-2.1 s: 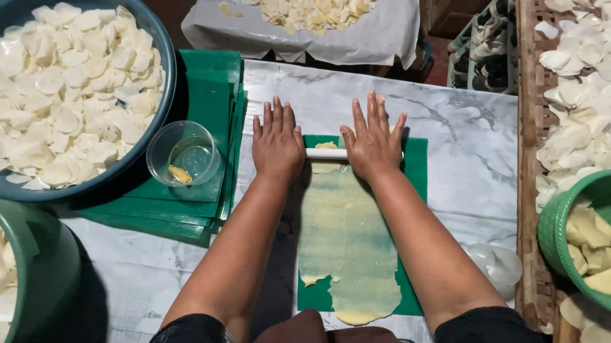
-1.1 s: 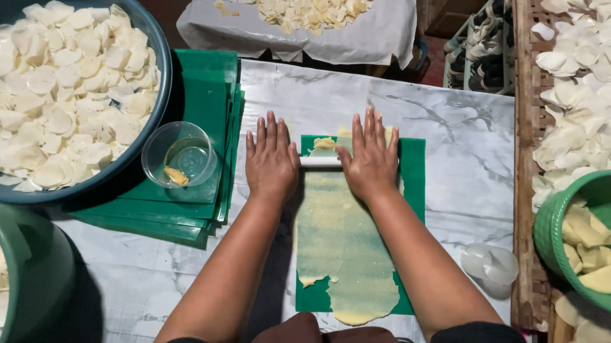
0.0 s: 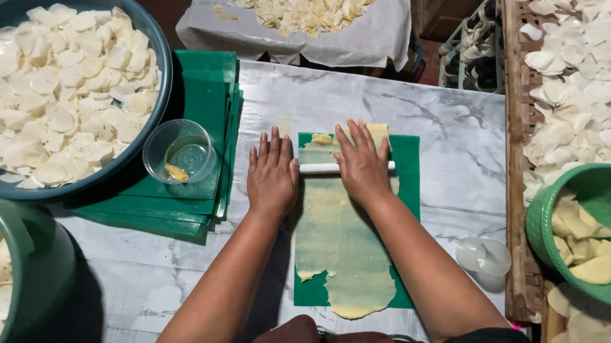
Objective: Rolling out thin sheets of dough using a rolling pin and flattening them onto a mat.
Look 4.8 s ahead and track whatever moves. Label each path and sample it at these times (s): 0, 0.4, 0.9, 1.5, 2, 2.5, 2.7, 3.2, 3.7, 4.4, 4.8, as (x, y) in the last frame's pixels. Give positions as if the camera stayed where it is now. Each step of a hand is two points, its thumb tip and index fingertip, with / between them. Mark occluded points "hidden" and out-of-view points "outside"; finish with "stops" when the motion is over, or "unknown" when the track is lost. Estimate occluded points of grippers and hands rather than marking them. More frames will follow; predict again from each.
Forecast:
white rolling pin: (333, 168) (332, 172) (338, 166) (339, 150) (338, 144) (337, 145) (334, 144) (331, 158) (332, 162) (325, 163) (344, 214)
left hand: (296, 161)/(286, 137) (299, 166)/(289, 142) (299, 154)/(290, 131) (299, 132)/(289, 111) (300, 132)/(289, 111) (298, 129)/(287, 107) (299, 130)/(286, 108) (292, 144)/(275, 123) (293, 153)/(279, 129) (294, 165)/(282, 142) (313, 203)/(304, 184)
right hand: (334, 154)/(336, 129) (329, 159)/(323, 151) (343, 172)/(345, 161) (345, 156)/(341, 139) (341, 159)/(344, 130) (333, 155)/(352, 124) (334, 147)/(353, 117) (330, 163)/(348, 130) (332, 174)/(349, 140) (353, 173)/(347, 158) (373, 213)/(371, 192)

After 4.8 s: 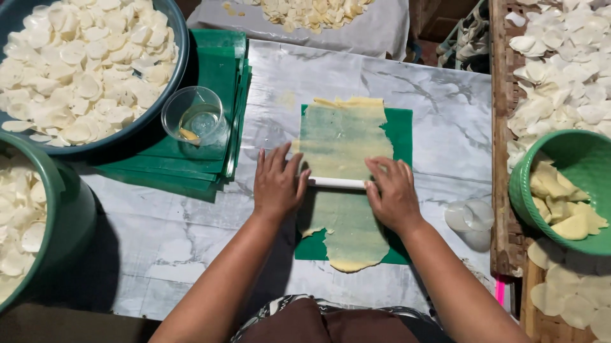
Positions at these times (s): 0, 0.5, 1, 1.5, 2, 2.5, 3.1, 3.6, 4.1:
white rolling pin: (340, 183) (336, 202) (335, 204) (336, 225) (341, 239) (348, 237) (352, 239) (354, 262) (357, 272)
left hand: (310, 172)/(302, 155) (308, 178)/(297, 151) (305, 201)/(298, 175) (303, 203)/(294, 176) (306, 239)/(300, 211) (316, 244)/(316, 228) (301, 253)/(308, 239) (310, 273)/(313, 253) (305, 281)/(313, 264)
right hand: (367, 183)/(365, 162) (355, 181)/(365, 155) (358, 201)/(365, 178) (363, 211)/(367, 187) (370, 246)/(369, 226) (384, 245)/(378, 230) (353, 275)/(350, 265) (396, 264)/(391, 251) (543, 210)/(566, 216)

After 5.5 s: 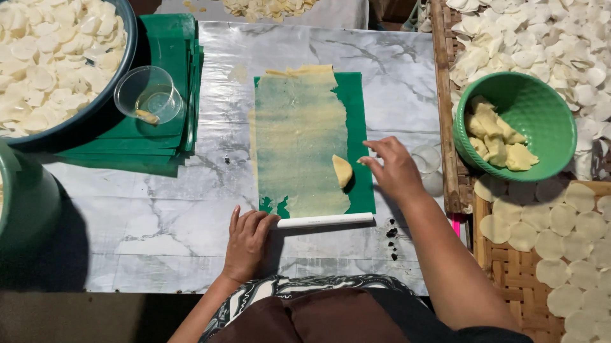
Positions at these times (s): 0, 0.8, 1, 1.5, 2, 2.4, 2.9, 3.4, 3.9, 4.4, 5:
white rolling pin: (321, 221) (305, 213) (302, 206) (299, 171) (288, 162) (296, 161) (299, 160) (347, 156) (346, 160) (347, 166) (341, 164)
small yellow dough piece: (342, 171) (342, 164) (342, 162) (342, 162) (344, 161) (345, 162) (351, 161) (347, 152) stops
small frosted plastic cup: (427, 160) (427, 160) (427, 160) (493, 117) (489, 139) stops
left hand: (265, 229)/(275, 217) (253, 228)/(260, 215) (251, 223)/(254, 210) (248, 187)/(250, 174) (241, 185)/(240, 172) (248, 183)/(249, 169) (251, 185)/(251, 170) (308, 160)/(310, 147) (313, 155)/(307, 132) (320, 151)/(311, 126) (315, 148)/(310, 124)
right hand: (362, 159)/(365, 143) (335, 176)/(353, 172) (378, 164)/(388, 153) (482, 134)/(489, 126) (344, 176)/(350, 155) (343, 170)/(351, 158) (359, 160)/(360, 164) (365, 139)/(377, 151) (362, 148)/(372, 159) (367, 154)/(374, 162) (361, 149)/(373, 126)

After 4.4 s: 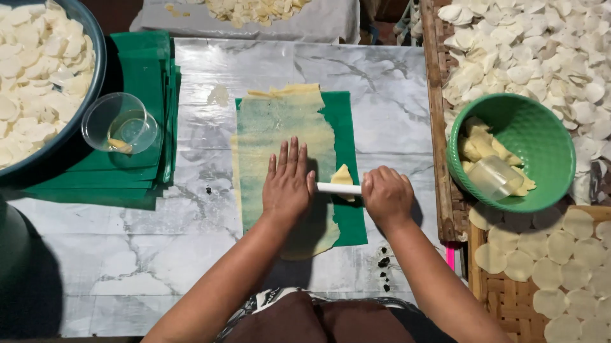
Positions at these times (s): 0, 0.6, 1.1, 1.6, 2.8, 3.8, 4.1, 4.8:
white rolling pin: (344, 190) (336, 187) (339, 193) (338, 177) (335, 165) (334, 187) (338, 198) (333, 197)
left hand: (314, 174)/(304, 146) (309, 170)/(303, 143) (316, 183)/(310, 155) (309, 169)/(300, 142) (306, 138)/(293, 114) (307, 166)/(294, 142) (309, 185)/(296, 158) (303, 177)/(291, 150)
right hand: (365, 176)/(372, 184) (358, 171)/(371, 147) (361, 188)/(374, 180) (363, 169)/(369, 148) (348, 138)/(362, 113) (351, 177)/(364, 149) (362, 206)/(360, 189) (350, 192)/(363, 165)

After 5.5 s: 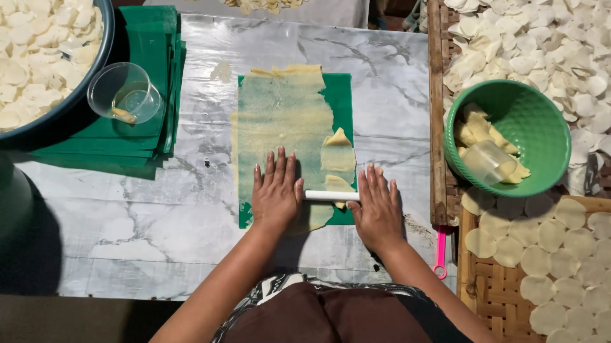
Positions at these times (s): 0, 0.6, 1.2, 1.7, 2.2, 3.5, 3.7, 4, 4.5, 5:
white rolling pin: (330, 196) (328, 187) (327, 169) (331, 189) (359, 160) (332, 189) (333, 193) (332, 183) (334, 200) (328, 190)
left hand: (303, 180)/(293, 155) (303, 162)/(290, 136) (300, 124)/(288, 99) (304, 177)/(295, 150) (345, 211)/(346, 196) (302, 167)/(290, 141) (302, 175)/(292, 149) (303, 158)/(291, 133) (302, 175)/(292, 149) (300, 153)/(287, 128)
right hand: (345, 202)/(360, 172) (346, 179)/(361, 152) (346, 137)/(367, 108) (347, 191)/(356, 160) (388, 193)/(391, 184) (356, 183)/(370, 157) (356, 191)/(374, 166) (354, 174)/(369, 148) (351, 210)/(360, 178) (348, 180)/(361, 154)

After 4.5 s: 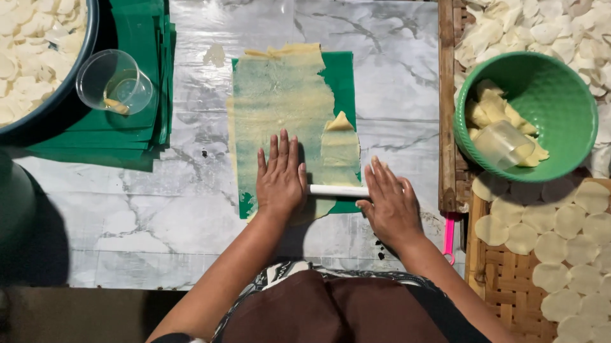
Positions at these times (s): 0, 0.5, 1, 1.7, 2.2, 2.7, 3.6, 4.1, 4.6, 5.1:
white rolling pin: (339, 191) (332, 180) (330, 175) (334, 198) (335, 192) (331, 153) (334, 181) (331, 199) (336, 204) (329, 146)
left hand: (305, 166)/(294, 138) (303, 143)/(289, 117) (300, 136)/(288, 111) (301, 183)/(291, 155) (304, 195)/(301, 172) (306, 121)/(295, 97) (303, 138)/(291, 111) (304, 181)/(298, 151) (304, 206)/(303, 187) (302, 115)/(290, 90)
right hand: (356, 201)/(365, 168) (353, 170)/(368, 142) (349, 155)/(361, 128) (355, 201)/(368, 170) (375, 204)/(363, 185) (349, 128)/(359, 101) (363, 144)/(377, 119) (350, 192)/(363, 162) (370, 216)/(362, 198) (348, 124)/(362, 97)

